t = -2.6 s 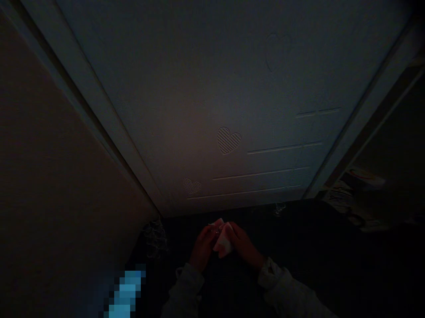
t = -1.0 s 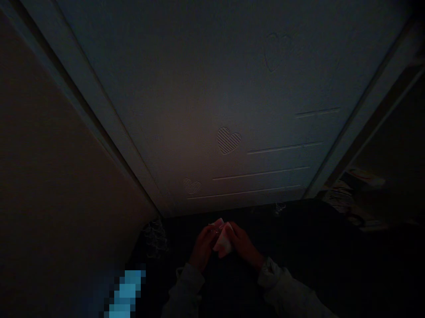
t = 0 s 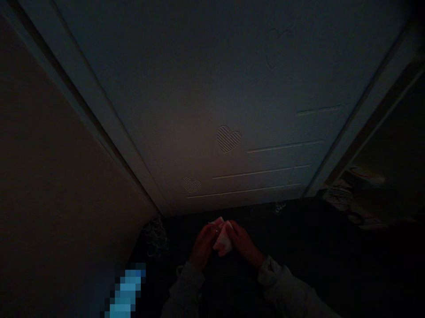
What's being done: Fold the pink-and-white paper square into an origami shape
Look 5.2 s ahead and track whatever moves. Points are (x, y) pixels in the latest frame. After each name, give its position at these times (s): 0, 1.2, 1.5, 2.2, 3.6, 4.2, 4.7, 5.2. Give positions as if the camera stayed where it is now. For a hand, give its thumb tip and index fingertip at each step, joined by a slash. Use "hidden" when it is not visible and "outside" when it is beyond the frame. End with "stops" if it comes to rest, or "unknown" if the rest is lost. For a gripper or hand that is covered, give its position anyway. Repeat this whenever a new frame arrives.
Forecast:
right hand: (228, 226)/(222, 229) (226, 226)/(222, 228) (225, 228)/(222, 229) (222, 234)/(220, 231) (227, 226)/(220, 232) stops

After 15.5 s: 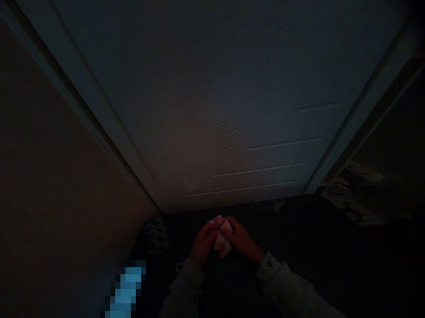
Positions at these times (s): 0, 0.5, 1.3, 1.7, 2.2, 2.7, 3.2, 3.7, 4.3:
right hand: (223, 229)/(221, 222) (224, 228)/(221, 225) (226, 224)/(222, 223) (225, 224)/(221, 224) (228, 221)/(222, 224) (224, 227)/(222, 224) (227, 223)/(221, 224) stops

